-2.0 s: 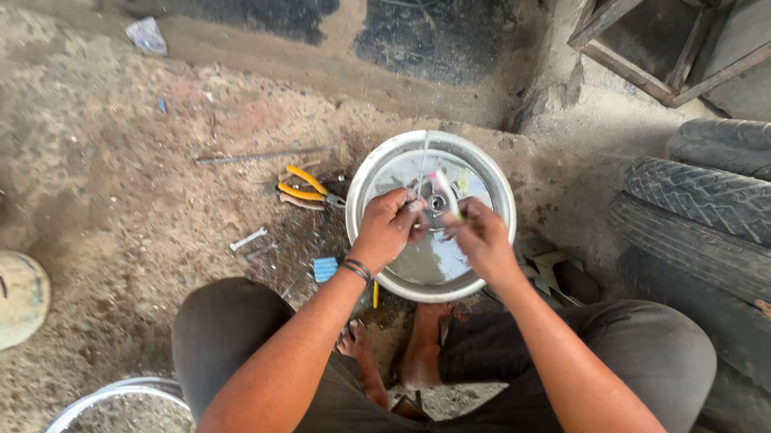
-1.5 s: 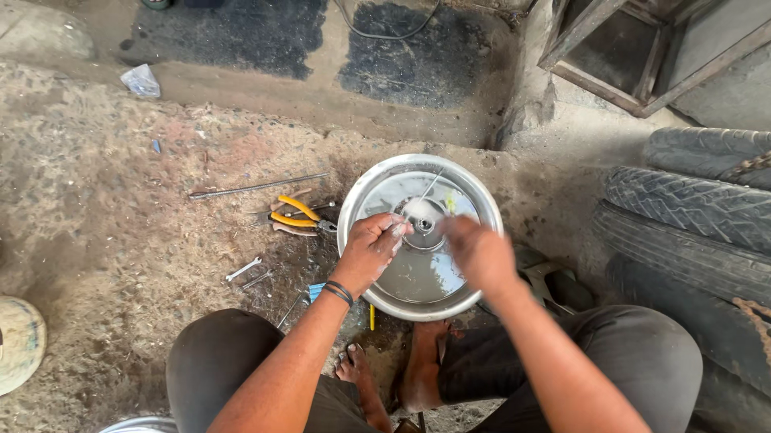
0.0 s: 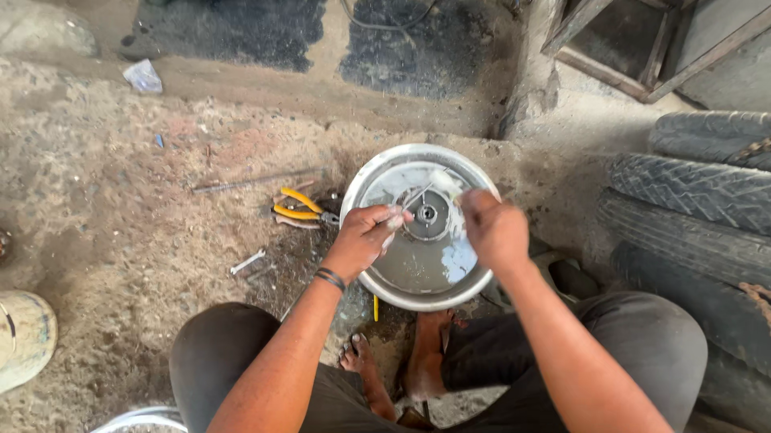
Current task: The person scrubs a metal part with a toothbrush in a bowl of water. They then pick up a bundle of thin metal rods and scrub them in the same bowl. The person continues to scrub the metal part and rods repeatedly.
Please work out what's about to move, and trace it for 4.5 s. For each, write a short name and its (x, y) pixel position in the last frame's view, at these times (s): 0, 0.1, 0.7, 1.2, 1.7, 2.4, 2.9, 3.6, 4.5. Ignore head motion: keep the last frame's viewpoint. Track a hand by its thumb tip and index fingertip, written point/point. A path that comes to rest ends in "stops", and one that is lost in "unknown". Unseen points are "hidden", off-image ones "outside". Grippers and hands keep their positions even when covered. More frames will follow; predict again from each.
green and white toothbrush: (460, 196) (445, 209) (440, 250) (444, 237) (423, 234) (454, 245) (431, 209) (439, 229) hidden
thin metal spoke: (413, 200) (414, 196) (384, 227) (403, 237) (397, 243) (401, 219) (404, 198) (401, 183) hidden
left hand: (400, 220)/(408, 221) (399, 216)/(402, 211) (386, 234)/(387, 238) (390, 228)/(395, 233) (391, 228)/(395, 237) (391, 207)/(383, 217) (399, 182)/(390, 189) (408, 198)/(411, 196) (250, 330)/(249, 328)
right hand: (464, 203)/(462, 206) (456, 223)/(443, 214) (430, 242)/(429, 250) (433, 234)/(423, 232) (411, 230)/(398, 229) (436, 235)/(430, 234) (416, 215)/(417, 209) (419, 221)/(414, 232) (450, 253)/(452, 245)

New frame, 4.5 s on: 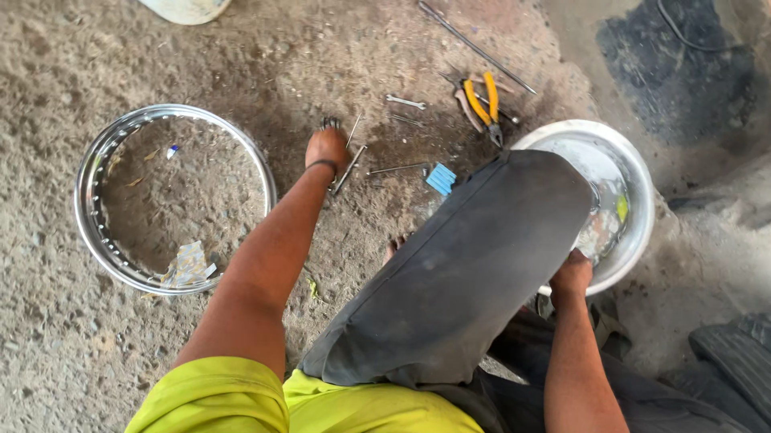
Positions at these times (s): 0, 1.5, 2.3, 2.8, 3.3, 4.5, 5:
green and white toothbrush: hidden hidden (533, 270) (527, 258) (522, 247) (597, 245) (591, 240)
bundle of thin metal spokes: hidden hidden hidden hidden hidden (571, 224) (598, 228)
left hand: (340, 150)/(339, 147) (372, 174)/(369, 171) (351, 166)/(348, 159) (316, 178)/(312, 176) (310, 131)/(308, 135) (568, 217)/(564, 218) (569, 191)/(561, 190)
right hand: (552, 252)/(555, 248) (523, 254)/(541, 247) (527, 255)/(530, 260) (502, 232)/(534, 238) (517, 239)/(517, 232) (591, 218)/(592, 227) (586, 213)/(582, 224)

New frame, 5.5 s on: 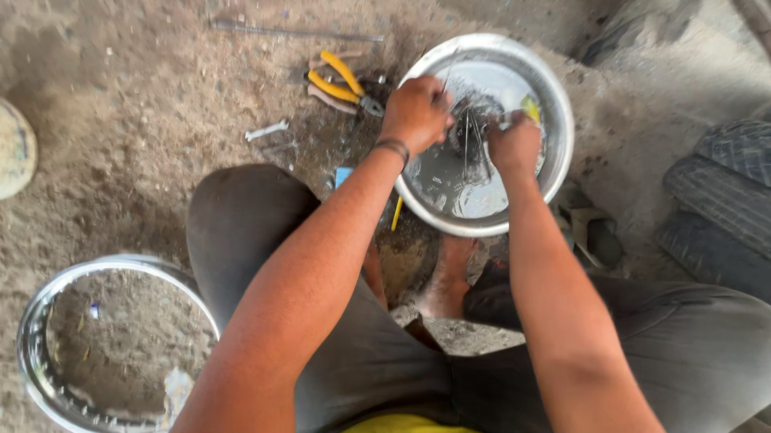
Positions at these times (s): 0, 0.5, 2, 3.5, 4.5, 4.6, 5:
green and white toothbrush: hidden hidden (400, 235) (523, 135) (564, 115) (524, 131) (563, 116)
thin metal spoke: (448, 75) (452, 49) (458, 86) (477, 115) (496, 107) (498, 108) (503, 108)
left hand: (451, 93)/(451, 102) (453, 60)/(453, 73) (461, 70)/(473, 75) (473, 123)/(464, 122) (474, 118)/(469, 112) (479, 115)/(472, 108) (476, 120)/(472, 114)
right hand: (494, 123)/(507, 123) (395, 185)/(390, 172) (367, 215)/(373, 218) (525, 137)/(531, 133) (566, 123)/(570, 120) (526, 147)/(536, 137) (566, 120)/(569, 120)

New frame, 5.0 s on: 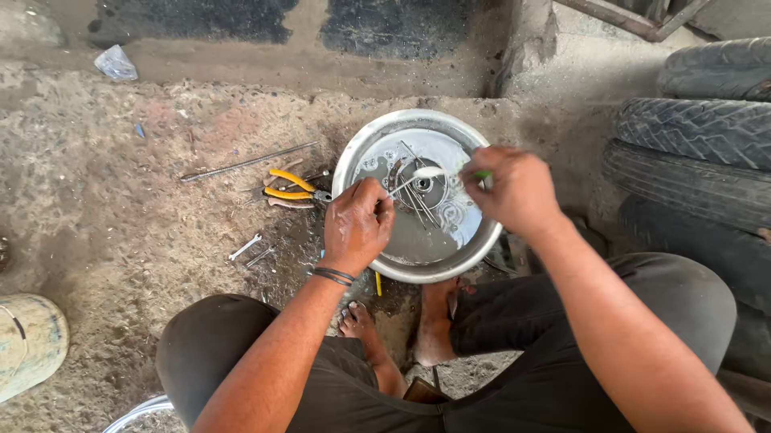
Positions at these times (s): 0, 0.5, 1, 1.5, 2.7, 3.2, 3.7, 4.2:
green and white toothbrush: (460, 173) (446, 182) (444, 188) (444, 187) (452, 177) (450, 169) (425, 193) (422, 196)
thin metal spoke: (404, 185) (409, 183) (408, 186) (408, 188) (397, 182) (401, 178) (396, 173) (395, 168)
right hand: (464, 175)/(466, 175) (453, 186)/(455, 184) (448, 193)/(448, 187) (449, 192)/(448, 188) (456, 183)/(454, 179) (453, 172)/(462, 173) (432, 199)/(438, 200) (428, 205)/(432, 203)

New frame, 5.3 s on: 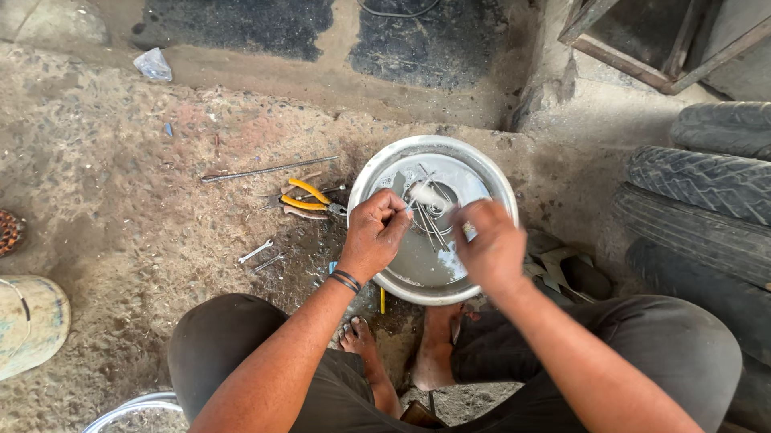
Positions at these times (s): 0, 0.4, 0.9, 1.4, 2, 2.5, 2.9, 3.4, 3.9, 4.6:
green and white toothbrush: (452, 212) (454, 208) (451, 216) (446, 218) (467, 196) (480, 199) (445, 222) (448, 215) (451, 211) (485, 200)
thin metal spoke: (419, 191) (419, 194) (423, 194) (423, 192) (421, 196) (424, 198) (420, 190) (422, 185) (423, 186) (422, 215)
left hand: (409, 214)/(401, 220) (407, 214)/(397, 218) (405, 213)/(396, 217) (409, 210)/(400, 212) (412, 210)/(406, 217) (418, 216)/(410, 224) stops
right hand: (455, 218)/(456, 218) (458, 218)/(460, 217) (456, 223)/(456, 222) (451, 224)/(451, 219) (467, 202)/(475, 204) (474, 197)/(480, 202) (448, 228)/(451, 227) (451, 215)/(460, 225) (456, 216)/(463, 226) (472, 202)/(482, 188)

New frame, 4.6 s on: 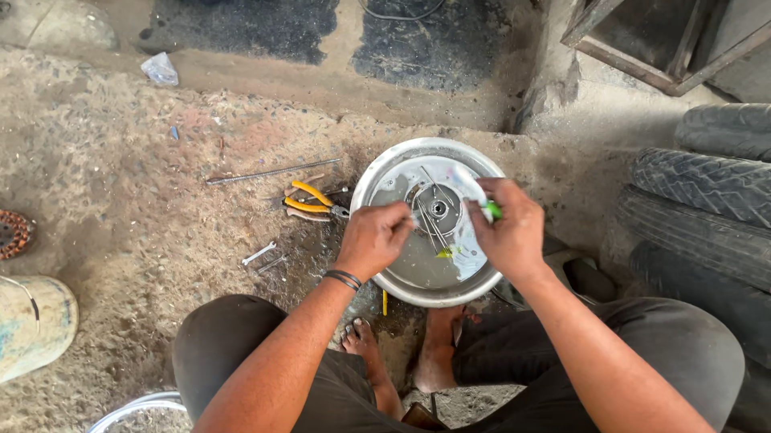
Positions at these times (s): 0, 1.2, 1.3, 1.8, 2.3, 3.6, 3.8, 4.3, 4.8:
green and white toothbrush: (481, 198) (439, 214) (444, 214) (462, 202) (446, 216) (445, 217) (468, 203) (472, 201) (458, 203)
thin metal spoke: (418, 214) (427, 184) (423, 180) (429, 187) (424, 185) (423, 183) (422, 184) stops
right hand: (467, 200)/(477, 186) (445, 218)/(450, 213) (449, 220)/(454, 217) (466, 208)/(462, 205) (449, 228)/(450, 225) (447, 231)/(446, 222) (465, 212)/(461, 204) (466, 202)/(469, 202) (460, 216)/(458, 206)

